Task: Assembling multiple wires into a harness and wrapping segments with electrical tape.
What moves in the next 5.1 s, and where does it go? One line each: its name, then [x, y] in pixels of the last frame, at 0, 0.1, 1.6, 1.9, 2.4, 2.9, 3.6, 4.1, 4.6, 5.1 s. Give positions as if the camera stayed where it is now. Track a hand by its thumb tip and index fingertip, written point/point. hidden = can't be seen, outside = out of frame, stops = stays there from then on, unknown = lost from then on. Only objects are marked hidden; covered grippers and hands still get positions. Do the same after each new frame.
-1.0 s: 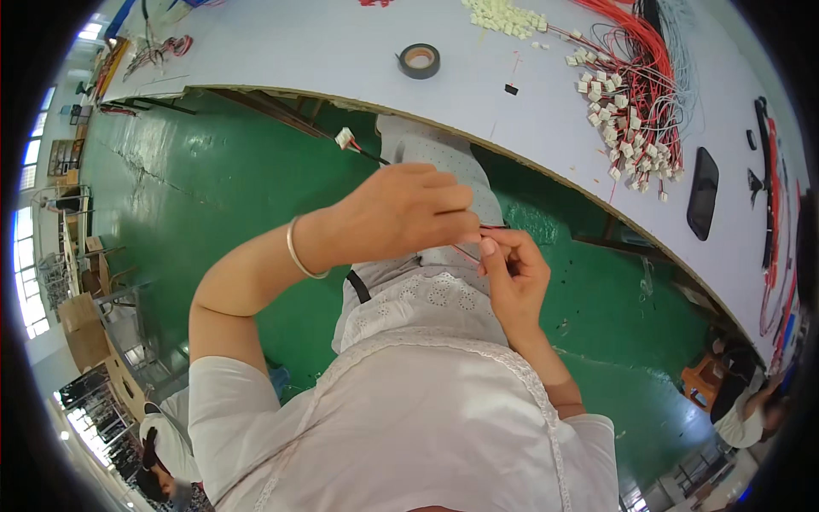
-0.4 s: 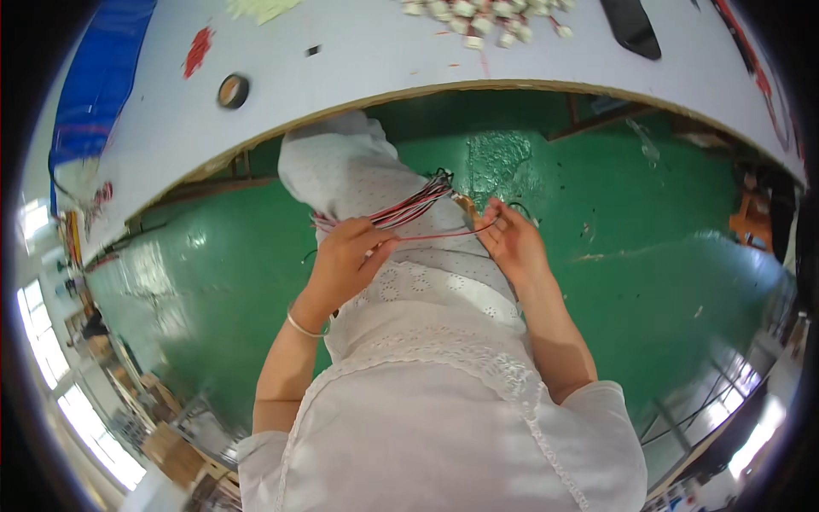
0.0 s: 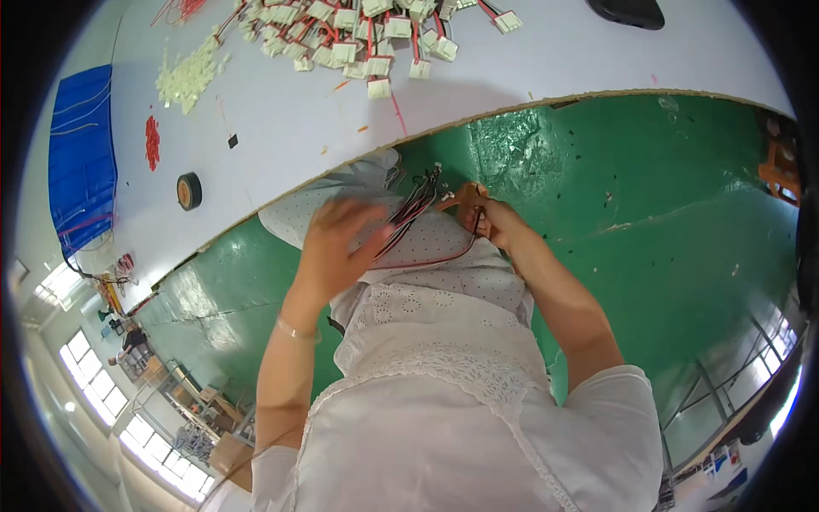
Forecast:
bundle of black-wrapped wire harnesses: [402, 220] [404, 219] [416, 218] [405, 220] [408, 223] [396, 221] [402, 220] [400, 222] [399, 220] [383, 212]
left hand: [395, 235]/[386, 213] [421, 214]/[404, 195] [429, 234]/[435, 210] [412, 239]/[421, 216] [408, 259]/[418, 237] [389, 249]/[399, 224] [395, 264]/[407, 242] [386, 255]/[396, 233] [382, 254]/[396, 231] [365, 246]/[367, 229]
right hand: [472, 198]/[469, 202] [474, 198]/[469, 202] [471, 184]/[472, 195] [531, 166]/[522, 170] [485, 159]/[484, 165] [509, 172]/[500, 182] [499, 168]/[491, 169] [489, 187]/[477, 179] [485, 189]/[479, 170] [466, 201]/[460, 188]

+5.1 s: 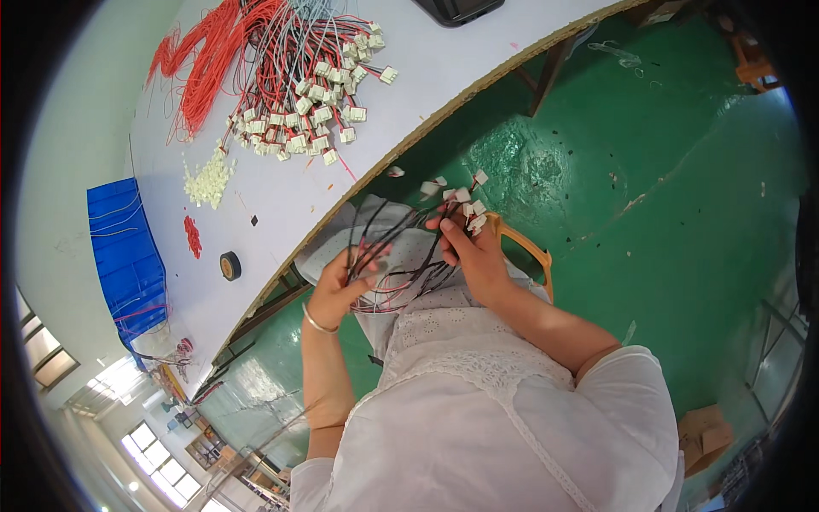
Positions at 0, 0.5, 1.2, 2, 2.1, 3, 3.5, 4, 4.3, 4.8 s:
bundle of black-wrapped wire harnesses: [397, 256] [409, 264] [404, 276] [410, 273] [410, 272] [417, 264] [418, 267] [422, 272] [417, 265] [419, 261]
left hand: [375, 280]/[375, 267] [421, 261]/[418, 259] [425, 271]/[401, 259] [424, 274]/[408, 265] [420, 270]/[411, 264] [407, 268]/[416, 270] [409, 279]/[416, 280] [397, 276]/[411, 272] [400, 292]/[414, 289] [392, 293]/[401, 278]
right hand: [444, 221]/[438, 213] [422, 243]/[418, 233] [437, 245]/[425, 235] [438, 230]/[433, 239] [444, 222]/[438, 232] [432, 220]/[432, 224] [448, 202]/[439, 203] [464, 208]/[456, 213] [453, 193]/[441, 189] [457, 183]/[447, 180]

